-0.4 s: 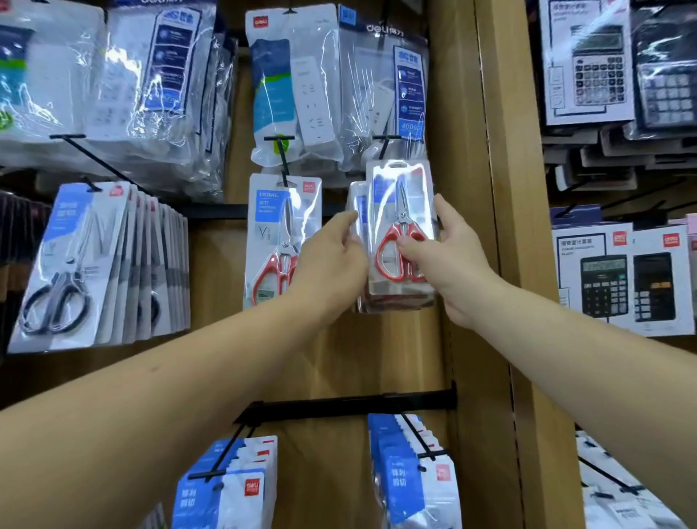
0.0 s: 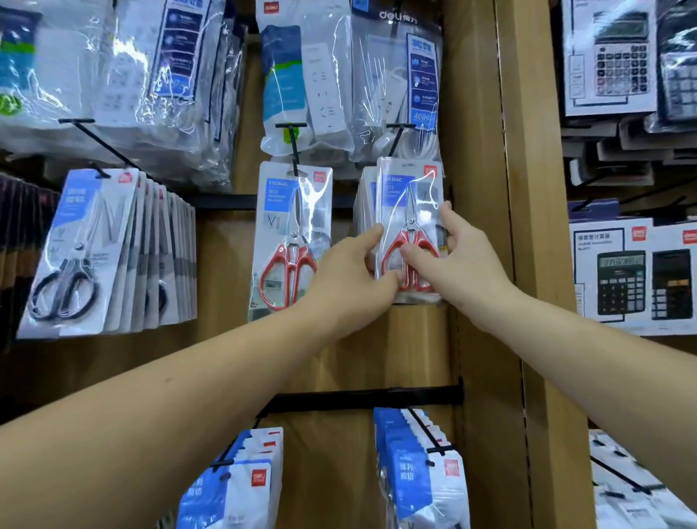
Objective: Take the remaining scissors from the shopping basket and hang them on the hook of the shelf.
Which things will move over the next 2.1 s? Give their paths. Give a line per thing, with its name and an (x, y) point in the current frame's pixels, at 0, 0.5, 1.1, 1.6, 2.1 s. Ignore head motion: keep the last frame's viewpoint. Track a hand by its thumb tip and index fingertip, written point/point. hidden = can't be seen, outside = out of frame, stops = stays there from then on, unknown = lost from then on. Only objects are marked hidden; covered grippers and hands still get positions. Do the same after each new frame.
packaged red-handled scissors: (411, 228) (401, 235) (399, 233) (402, 242) (402, 242)
left hand: (399, 266)/(376, 217) (386, 274)/(369, 223) (306, 291)/(307, 250) (77, 351)/(78, 303) outside
right hand: (398, 245)/(422, 202) (390, 255)/(420, 203) (381, 291)/(398, 253) (181, 351)/(225, 325) (80, 422)/(123, 412)

